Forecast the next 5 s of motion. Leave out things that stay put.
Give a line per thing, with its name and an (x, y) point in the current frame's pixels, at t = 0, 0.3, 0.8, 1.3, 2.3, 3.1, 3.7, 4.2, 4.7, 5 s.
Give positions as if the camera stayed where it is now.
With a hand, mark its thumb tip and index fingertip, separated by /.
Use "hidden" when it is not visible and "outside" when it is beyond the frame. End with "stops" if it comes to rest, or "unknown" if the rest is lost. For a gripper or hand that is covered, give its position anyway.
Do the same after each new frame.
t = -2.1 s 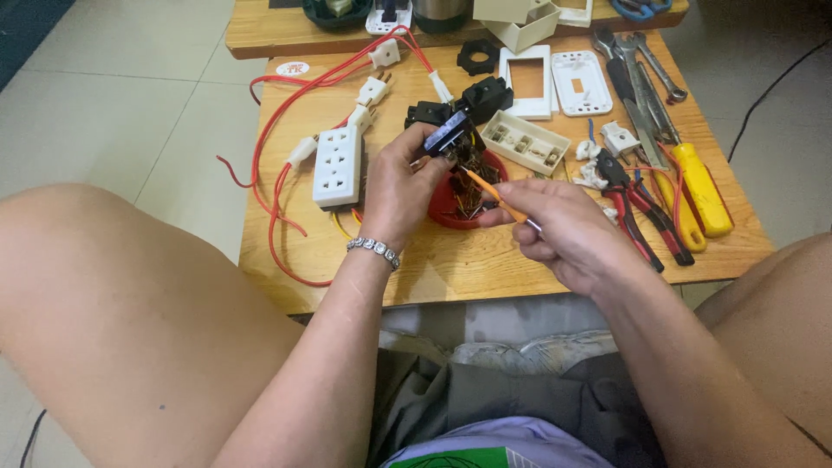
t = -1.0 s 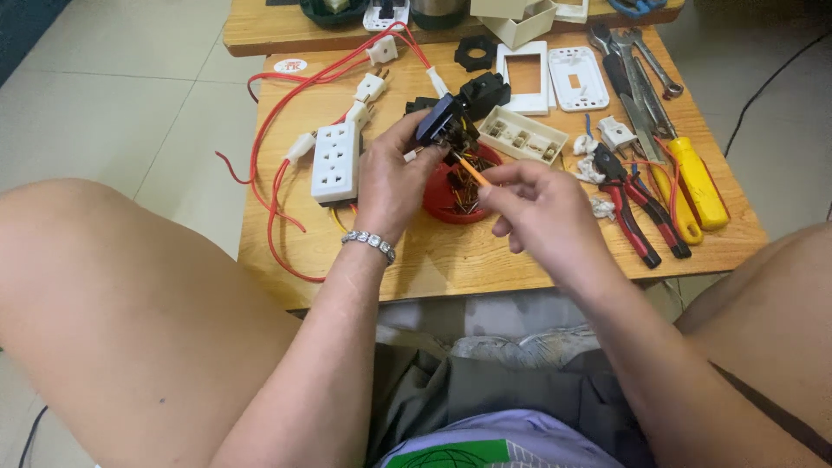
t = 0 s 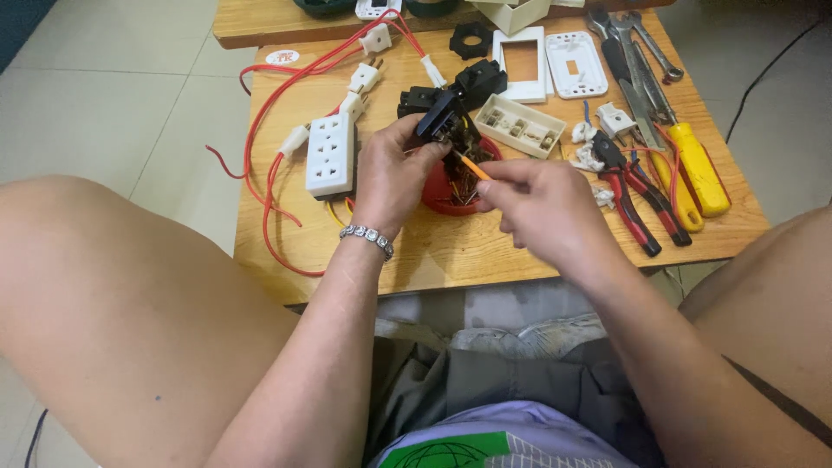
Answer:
orange screwdriver: (484, 175) (504, 199) (500, 200) (486, 181) (481, 172) (538, 124) (523, 138) (518, 144) (534, 141) (546, 124)
black socket base with yellow cord: (441, 117) (442, 117) (445, 124) (443, 118) (433, 108) (465, 137) (460, 141) (457, 146) (469, 140) (488, 149)
left hand: (443, 147)/(443, 120) (447, 146)/(447, 119) (446, 153)/(448, 124) (446, 150)/(450, 125) (442, 132)/(438, 116) (459, 124)/(448, 131) (451, 132)/(444, 142) (456, 139)/(443, 149) (475, 136)/(460, 144) (444, 108)/(464, 127)
right hand: (485, 190)/(483, 172) (489, 175)/(478, 178) (483, 178)/(475, 185) (489, 183)/(486, 173) (475, 166)/(467, 164) (511, 121)/(513, 137) (500, 130)/(499, 133) (487, 138)/(487, 132) (497, 133)/(509, 129) (504, 117)/(521, 112)

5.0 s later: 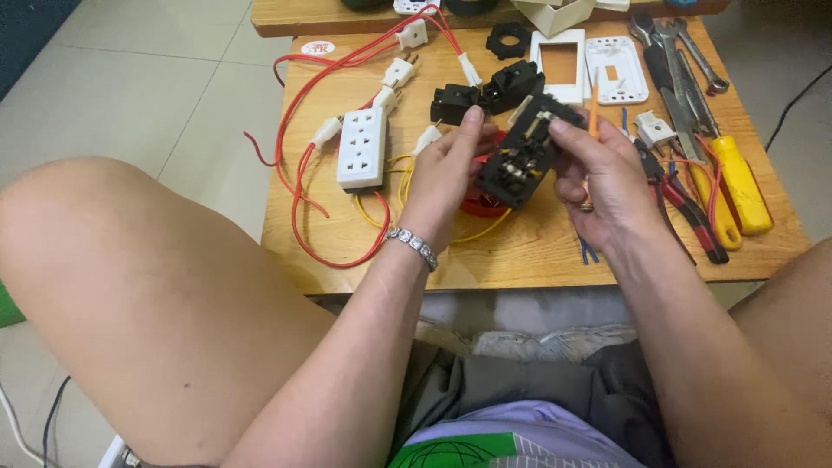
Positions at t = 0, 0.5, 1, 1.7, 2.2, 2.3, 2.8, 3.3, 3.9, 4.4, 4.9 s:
orange screwdriver: (593, 127) (597, 131) (585, 149) (588, 118) (553, 137) (559, 135) (544, 182) (580, 170) (589, 160) (612, 128) (613, 124)
black socket base with yellow cord: (529, 149) (495, 154) (450, 134) (456, 127) (470, 123) (464, 123) (424, 121) (484, 146) (497, 150) (505, 146) (504, 143)
cream socket cover: (573, 124) (573, 124) (548, 138) (523, 112) (500, 175) (499, 168) (489, 130) (555, 151) (556, 149) (567, 133) (560, 139)
left hand: (490, 105)/(504, 127) (494, 122)/(495, 129) (434, 108)/(447, 115) (436, 106)/(447, 110) (493, 111)/(465, 114) (487, 107)/(458, 115) (448, 101)/(410, 122) (479, 126)/(472, 122) (479, 129)/(482, 129) (489, 122)/(497, 121) (480, 124)/(488, 123)
right hand: (550, 118)/(566, 114) (575, 146)/(573, 133) (564, 166)/(576, 143) (560, 110)/(559, 116) (529, 151)/(522, 152) (533, 143)/(524, 145) (519, 138)/(523, 148) (576, 128)/(561, 142) (571, 110)/(562, 122) (595, 94)/(583, 107) (593, 99)/(587, 105)

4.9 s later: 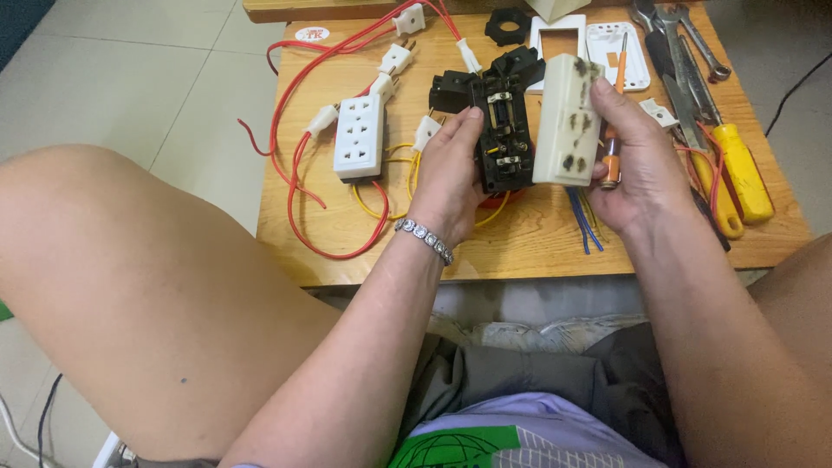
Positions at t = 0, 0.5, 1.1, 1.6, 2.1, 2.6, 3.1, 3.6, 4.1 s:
orange screwdriver: (616, 110) (609, 104) (596, 104) (598, 109) (584, 105) (583, 104) (584, 108) (588, 108) (581, 84)
black socket base with yellow cord: (503, 131) (503, 134) (501, 140) (503, 136) (501, 124) (488, 108) (519, 107) (522, 110) (503, 106)
cream socket cover: (569, 121) (557, 129) (542, 136) (537, 137) (535, 125) (520, 112) (547, 114) (551, 108) (537, 119)
left hand: (479, 111)/(487, 110) (479, 113)/(485, 102) (496, 113)/(500, 104) (558, 124)/(532, 113) (568, 140)/(525, 95) (542, 124)/(501, 83) (559, 141)/(516, 77) (575, 143)/(516, 77) (552, 133)/(503, 75)
right hand: (596, 84)/(589, 91) (575, 97)/(580, 90) (564, 95)/(565, 98) (554, 98)/(563, 97) (560, 91)/(554, 101) (554, 98)/(549, 98) (553, 97)/(554, 81) (549, 104)/(553, 85) (566, 89)/(558, 101)

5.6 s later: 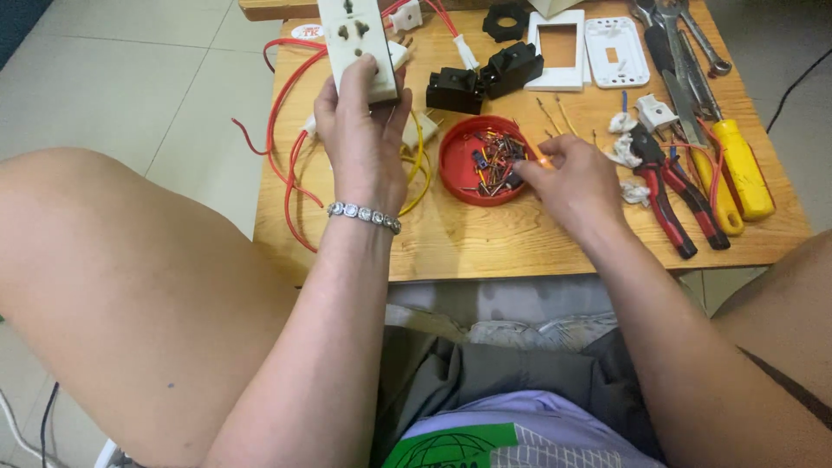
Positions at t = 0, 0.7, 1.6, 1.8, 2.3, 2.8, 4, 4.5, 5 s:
orange screwdriver: (542, 161) (543, 176) (543, 179) (539, 180) (576, 134) (596, 102) (578, 113) stops
black socket base with yellow cord: hidden (429, 96) (433, 104) (435, 106) (455, 123) (475, 120) (485, 124) (488, 120) (490, 118)
cream socket cover: (356, 39) (456, 109) (460, 118) (464, 117) (483, 127) (505, 134) (512, 138) stops
red dish of screws and wire scraps: (484, 160) (508, 182) (517, 183) stops
small metal screw: hidden hidden hidden hidden (538, 157) (545, 102) (541, 106) stops
left hand: (365, 62)/(350, 67) (472, 139)/(442, 108) (474, 141)/(448, 116) (478, 144)/(449, 115) (483, 155)/(482, 133) (495, 165)/(498, 130) (498, 172)/(500, 123) (498, 173)/(501, 127) (517, 175)/(500, 132)
right hand: (514, 161)/(542, 151) (536, 208)/(539, 204) (533, 194)/(540, 187) (535, 199)/(537, 192) (549, 157)/(538, 148) (553, 112)/(559, 102) (549, 112)/(562, 111) (546, 114)/(563, 105) (537, 119)/(563, 113)

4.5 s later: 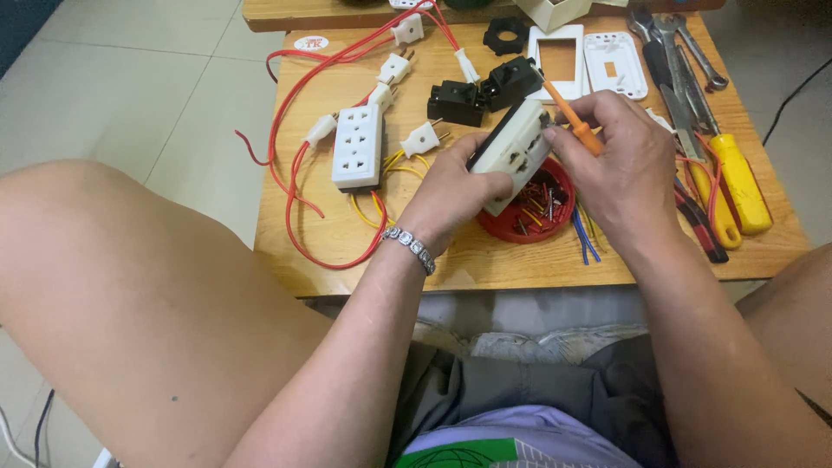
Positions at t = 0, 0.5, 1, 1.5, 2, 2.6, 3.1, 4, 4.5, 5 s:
orange screwdriver: (580, 129) (577, 132) (581, 129) (581, 127) (580, 129) (580, 125) (579, 130) (532, 192) (591, 117) (556, 136)
black socket base with yellow cord: (491, 135) (494, 134) (488, 126) (492, 129) (492, 129) (499, 127) (487, 132) (423, 107) (468, 125) (471, 121)
cream socket cover: (515, 153) (516, 154) (509, 143) (515, 145) (513, 145) (518, 145) (514, 146) (452, 113) (500, 132) (499, 129)
small metal screw: hidden hidden hidden hidden hidden hidden hidden hidden (529, 131) (504, 150)
left hand: (502, 188)/(505, 142) (520, 190)/(504, 147) (507, 179)/(493, 130) (511, 182)/(495, 129) (515, 184)/(494, 132) (513, 185)/(499, 131) (511, 176)/(493, 126) (454, 140)/(430, 97) (496, 160)/(486, 120) (499, 160)/(481, 115)
right hand: (549, 130)/(566, 122) (541, 136)/(566, 130) (546, 131)/(564, 125) (560, 126)/(568, 131) (556, 129)/(565, 137) (564, 124)/(566, 130) (556, 129)/(563, 129) (514, 213)/(531, 226) (545, 133)/(548, 123) (517, 152)/(517, 146)

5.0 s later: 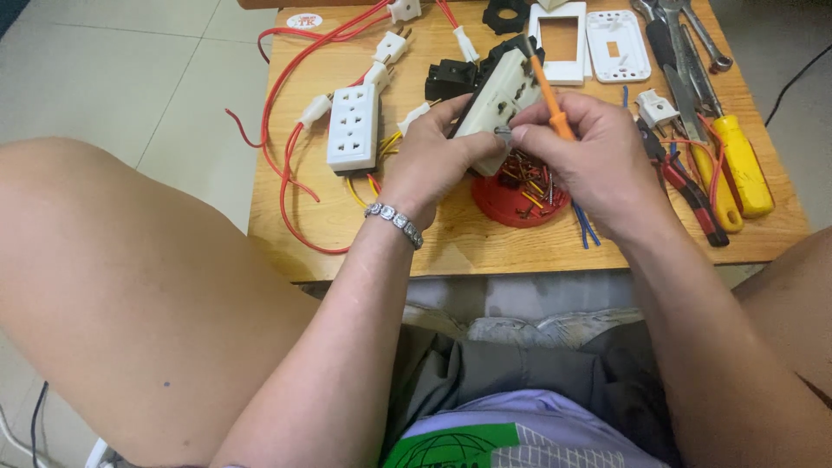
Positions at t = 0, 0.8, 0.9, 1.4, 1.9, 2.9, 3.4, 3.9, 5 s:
orange screwdriver: (556, 116) (535, 138) (536, 136) stops
black socket base with yellow cord: (469, 101) (481, 102) (484, 106) (482, 98) (489, 90) stops
cream socket cover: (498, 109) (505, 109) (508, 111) (505, 103) (510, 99) stops
left hand: (498, 142)/(479, 95) (497, 151)/(482, 93) (501, 159)/(489, 98) (500, 150)/(481, 94) stops
right hand: (517, 133)/(516, 127) (514, 143)/(525, 146) (519, 140)/(534, 160) (515, 140)/(528, 152) (520, 133)/(531, 151) (522, 133)/(531, 154) (507, 141)/(522, 150) (520, 135)/(527, 154) (511, 142)/(521, 140)

